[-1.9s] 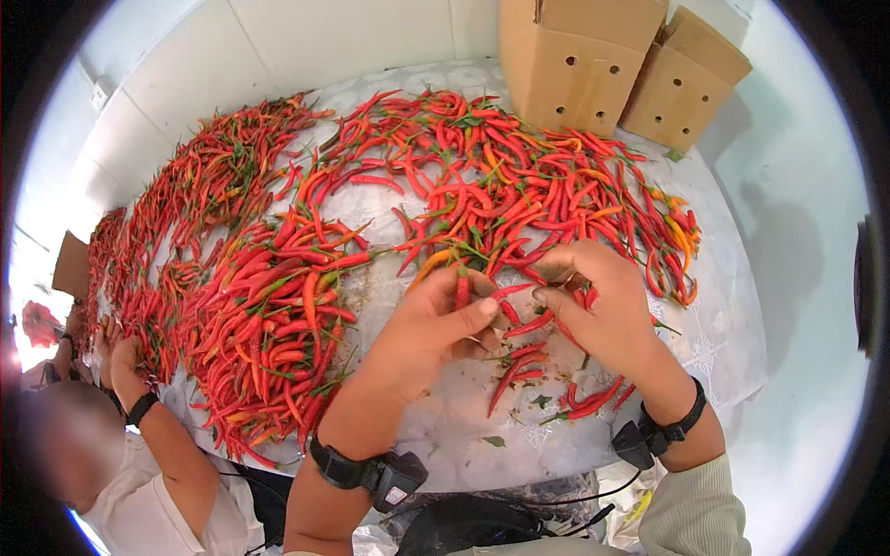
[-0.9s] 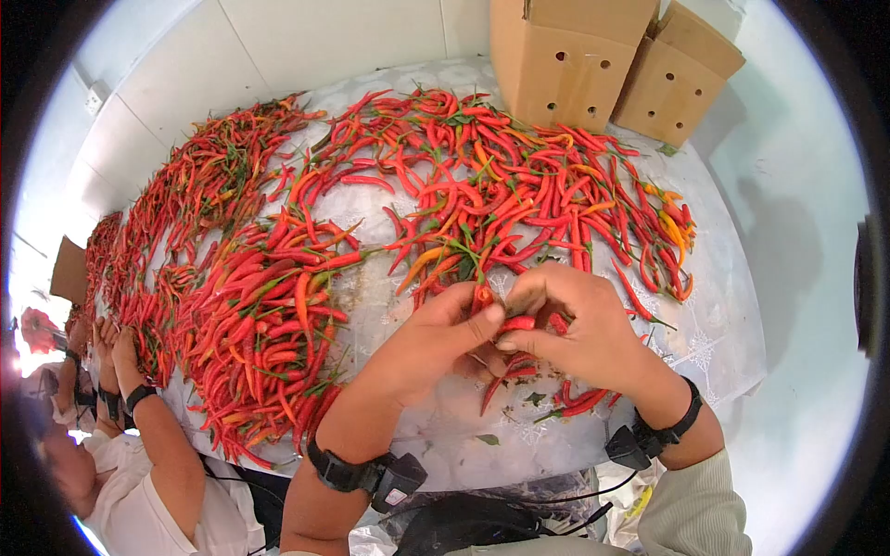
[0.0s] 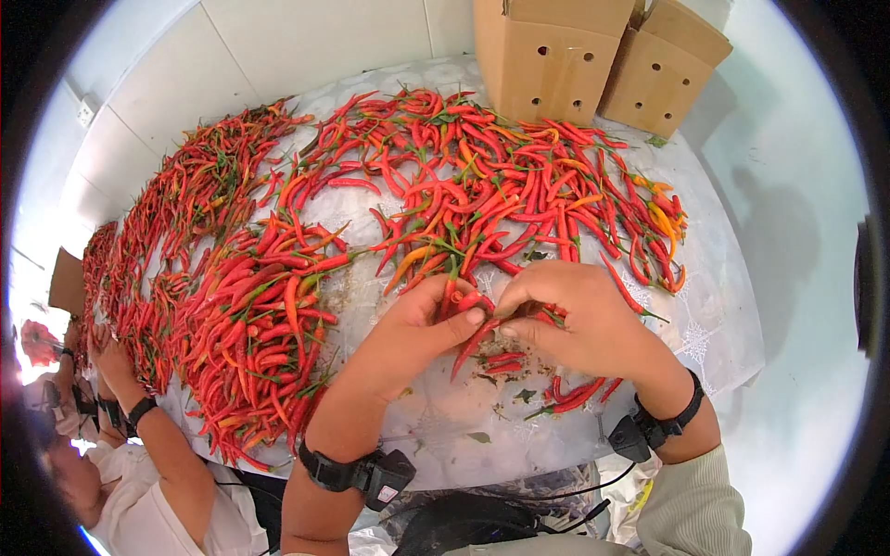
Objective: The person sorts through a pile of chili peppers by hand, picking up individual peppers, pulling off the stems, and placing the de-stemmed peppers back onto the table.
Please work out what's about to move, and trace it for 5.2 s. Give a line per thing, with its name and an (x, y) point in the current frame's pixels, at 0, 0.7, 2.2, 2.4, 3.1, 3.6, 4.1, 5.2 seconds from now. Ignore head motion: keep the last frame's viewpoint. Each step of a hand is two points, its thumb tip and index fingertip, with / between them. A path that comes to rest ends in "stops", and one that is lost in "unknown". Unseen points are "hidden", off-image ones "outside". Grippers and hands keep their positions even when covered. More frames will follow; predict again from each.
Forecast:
bunch of red chili peppers: (462, 300) (428, 289) (436, 300) (434, 298) (457, 302) (454, 304) (418, 299) (402, 293)
left hand: (478, 307)/(478, 297) (452, 290)/(446, 279) (462, 297)/(461, 288) (457, 290)/(455, 282) (485, 304)/(474, 283) (481, 296)/(478, 287) (453, 294)/(446, 280) (442, 287)/(435, 279)
right hand: (513, 339)/(514, 315) (515, 343)/(511, 329) (522, 348)/(518, 321) (520, 349)/(516, 327) (498, 308)/(492, 271) (504, 317)/(505, 300) (671, 272)/(674, 258) (625, 112)/(638, 117)

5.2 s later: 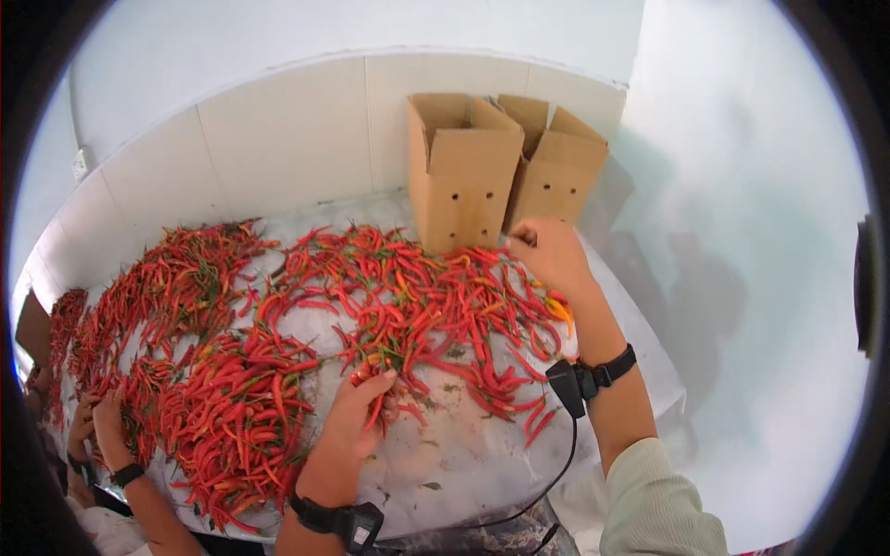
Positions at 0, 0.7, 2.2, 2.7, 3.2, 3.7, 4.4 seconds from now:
bunch of red chili peppers: (366, 378) (381, 382) (390, 385) (390, 384) (401, 392) stops
left hand: (391, 372)/(386, 369) (407, 378)/(402, 375) (418, 381)/(411, 381) (415, 375)/(411, 384) (427, 400)/(428, 390) (417, 396)/(415, 385) (432, 391)/(419, 374)
right hand: (506, 242)/(518, 241) (513, 348)/(519, 341) (468, 377)/(475, 364) (453, 372)/(444, 357) (448, 383)/(442, 367) (472, 391)/(472, 375) (442, 386)/(435, 374)

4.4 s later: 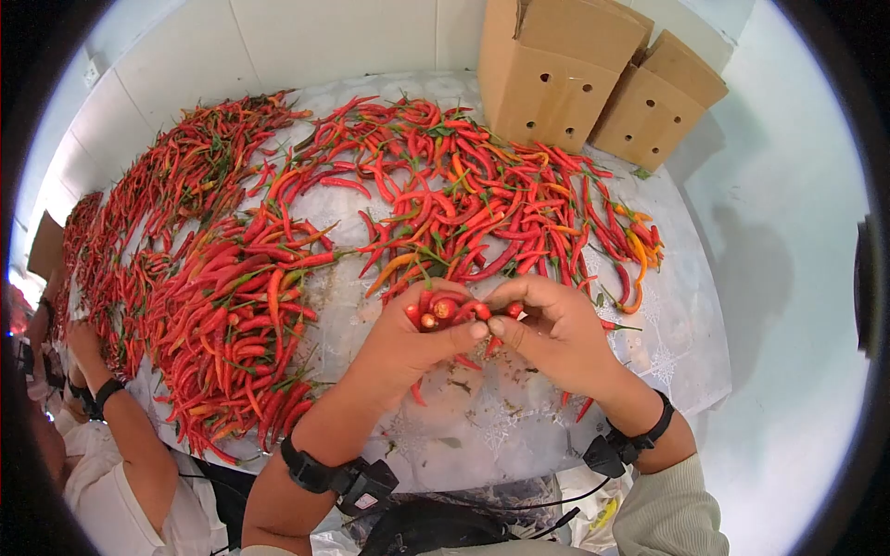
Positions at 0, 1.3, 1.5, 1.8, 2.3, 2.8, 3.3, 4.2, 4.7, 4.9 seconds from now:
bunch of red chili peppers: (441, 311) (434, 305) (409, 293) (413, 294) (429, 304) (418, 296) (438, 308) (406, 287) stops
left hand: (483, 328)/(467, 297) (471, 333)/(458, 302) (447, 303)/(437, 286) (450, 308)/(440, 291) (476, 326)/(465, 295) (455, 308)/(446, 294) (481, 327)/(470, 299) (438, 294)/(427, 287) (431, 287)/(419, 283) (433, 287)/(423, 285)
right hand: (497, 321)/(490, 302) (515, 330)/(526, 303) (535, 360)/(544, 335) (524, 349)/(528, 328) (515, 316)/(511, 296) (498, 338)/(506, 315) (492, 334)/(496, 317) (437, 458)/(423, 437) (572, 351)/(568, 337) (579, 361)/(574, 344)

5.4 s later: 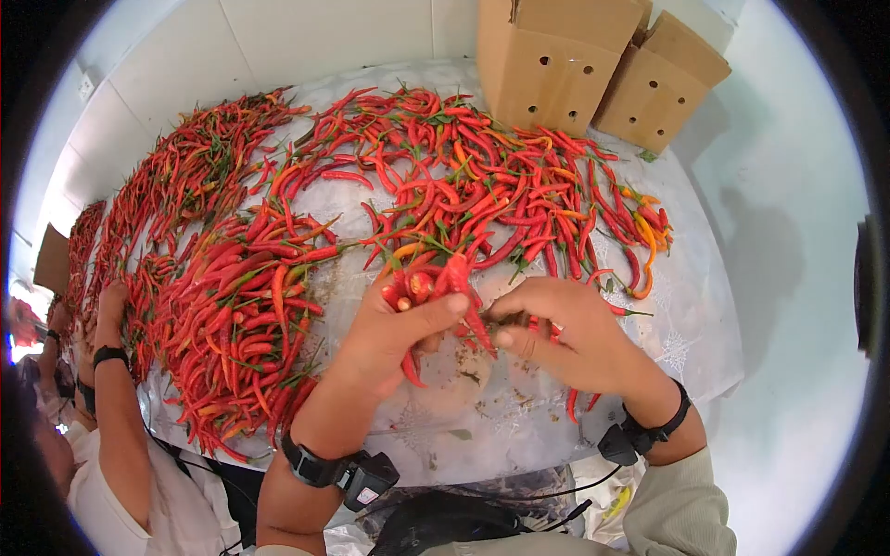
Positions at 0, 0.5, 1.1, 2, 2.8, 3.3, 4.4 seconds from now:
bunch of red chili peppers: (424, 288) (436, 302) (409, 274) (406, 276) (171, 242) hidden hidden
larger cardboard box: (553, 61) (553, 61) (553, 61) (553, 61) (553, 61) (553, 61) (552, 28)
left hand: (460, 299)/(455, 284) (474, 330)/(466, 293) (437, 280)/(433, 264) (441, 284)/(434, 260) (189, 255)/(167, 228) (205, 308)/(185, 256) (359, 91)/(326, 92)
right hand: (500, 344)/(500, 316) (503, 349)/(504, 331) (545, 332)/(541, 311) (547, 338)/(548, 317) (485, 322)/(484, 300) (481, 315)/(471, 300) outside

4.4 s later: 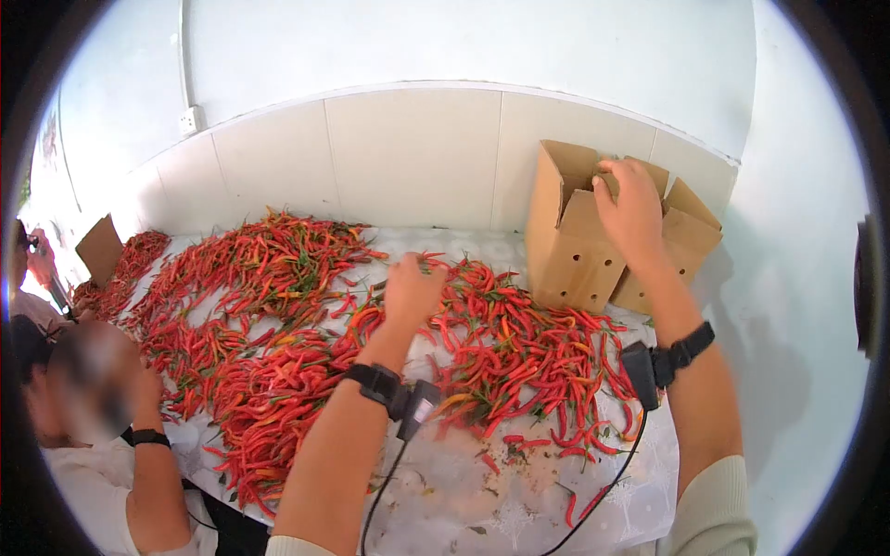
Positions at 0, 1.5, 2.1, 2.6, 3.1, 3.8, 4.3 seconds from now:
heap of red chili peppers: (512, 341) (521, 406) (534, 417) (504, 399) stops
left hand: (443, 269)/(415, 260) (508, 349)/(500, 338) (481, 509)/(480, 443) (490, 465)/(490, 441) (473, 431)/(465, 424) (482, 439)/(487, 431) (455, 419)/(466, 409)
right hand: (602, 181)/(604, 170) (552, 381)/(552, 356) (615, 492)/(623, 441) (579, 391)/(582, 371) (521, 440)/(511, 426) (498, 456)/(502, 436) (503, 449)/(509, 436)

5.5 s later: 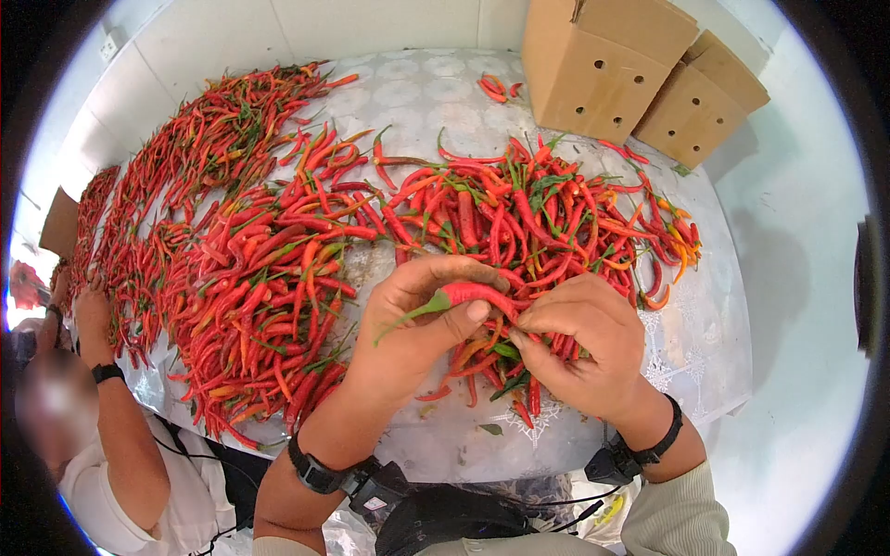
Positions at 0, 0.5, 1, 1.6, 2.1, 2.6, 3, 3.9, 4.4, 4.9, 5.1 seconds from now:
thick red chili with long green stem: (473, 293) (502, 322) hidden hidden hidden hidden hidden hidden hidden hidden hidden
plump red chili with green stem: (526, 211) (526, 211) (526, 211) (526, 211) (526, 211) (487, 271) (463, 282) (449, 292) (385, 263) (401, 270) (408, 269)
slender red chili: hidden hidden hidden hidden hidden hidden hidden hidden (487, 276) (503, 269) (505, 307)
left hand: (486, 306)/(483, 267) (508, 331)/(503, 292) (469, 285)/(461, 277) (455, 275)/(453, 273) (466, 287)/(466, 285) (472, 285)/(475, 263) (448, 281)/(466, 245) (431, 265)/(448, 251) (400, 247)/(410, 251) (421, 253)/(423, 264) (428, 256)/(435, 264)
right hand: (518, 338)/(529, 323) (520, 325)/(529, 303) unknown

